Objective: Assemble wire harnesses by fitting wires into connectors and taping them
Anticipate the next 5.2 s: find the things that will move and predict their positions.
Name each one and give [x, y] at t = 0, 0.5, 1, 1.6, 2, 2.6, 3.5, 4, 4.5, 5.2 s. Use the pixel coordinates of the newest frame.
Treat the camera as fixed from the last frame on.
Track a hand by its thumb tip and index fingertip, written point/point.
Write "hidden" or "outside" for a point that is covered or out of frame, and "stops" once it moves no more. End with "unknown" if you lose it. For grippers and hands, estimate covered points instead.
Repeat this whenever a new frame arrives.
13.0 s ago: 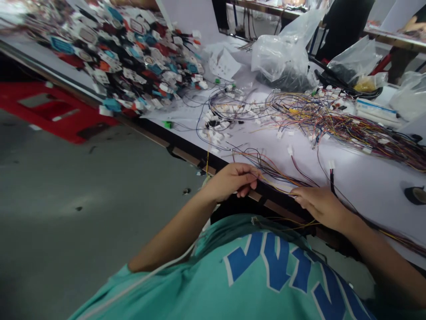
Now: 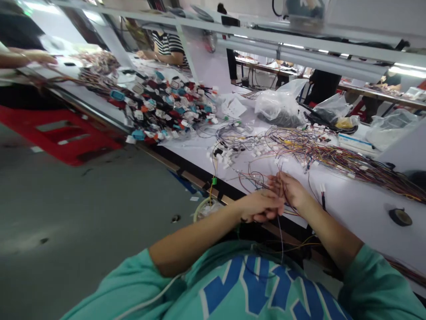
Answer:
multicolored wire bundle: [270, 187] [271, 192] [269, 192] [269, 196] [266, 194] [263, 188] [267, 188] [269, 190] [274, 193] [272, 197]
small white connector: hidden hidden hidden hidden hidden hidden hidden [254, 126] [261, 174] [262, 183]
left hand: [289, 205]/[280, 216] [305, 237]/[298, 253] [296, 260]/[277, 261] [265, 181]/[262, 184] [264, 176]/[264, 179] [246, 150]/[248, 147] [258, 132]/[260, 133] [253, 123]/[257, 121] [259, 174]/[263, 172] [262, 182]/[263, 180]
right hand: [279, 173]/[279, 176] [280, 169]/[281, 173] [279, 171]/[277, 176] [264, 184]/[268, 193] [265, 185]/[270, 193] [267, 178]/[269, 183] [271, 176]/[273, 180] [273, 176]/[275, 179] [275, 180]/[278, 181] [271, 187]/[271, 190]

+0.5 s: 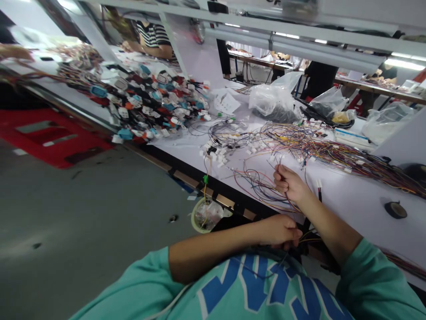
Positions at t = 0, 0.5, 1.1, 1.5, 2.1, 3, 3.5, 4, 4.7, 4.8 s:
multicolored wire bundle: [268, 189] [265, 190] [265, 194] [262, 192] [259, 185] [263, 186] [265, 187] [270, 191] [268, 195] [268, 195]
small white connector: hidden hidden hidden hidden hidden hidden [249, 122] [256, 172] [257, 180] [257, 181]
left hand: [302, 234]/[295, 249] [293, 257]/[273, 259] [261, 178]/[258, 181] [260, 174]/[259, 176] [241, 147]/[243, 143] [253, 128]/[255, 129] [248, 119]/[252, 117] [255, 172]/[259, 169] [257, 180]/[259, 178] [257, 180]/[259, 178]
right hand: [276, 166]/[277, 170] [275, 168]/[273, 173] [259, 182]/[264, 190] [260, 183]/[266, 190] [263, 176]/[265, 181] [267, 173]/[269, 177] [268, 173]/[271, 176] [271, 177]/[274, 178] [267, 184]/[267, 187] [266, 185]/[267, 188]

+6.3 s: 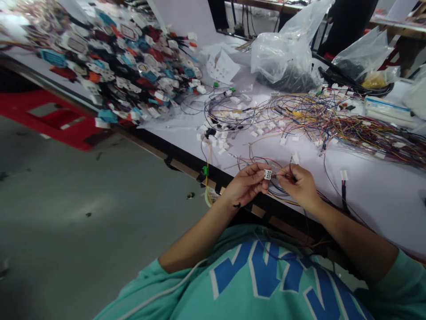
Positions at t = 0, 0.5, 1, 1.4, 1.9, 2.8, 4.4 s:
multicolored wire bundle: [281, 192] [269, 177] [284, 183] [282, 179] [281, 178] hidden [277, 181]
small white connector: [268, 174] [251, 133] hidden hidden hidden hidden hidden
left hand: [267, 175]/[269, 170] [255, 138]/[256, 134] [249, 136]/[253, 133] [247, 142]/[248, 131] [245, 250]/[244, 250] [239, 128]/[240, 124] unknown
right hand: [278, 178]/[279, 181] [281, 174]/[281, 178] [297, 158]/[299, 159] [300, 150]/[305, 153] [297, 149]/[302, 153] unknown

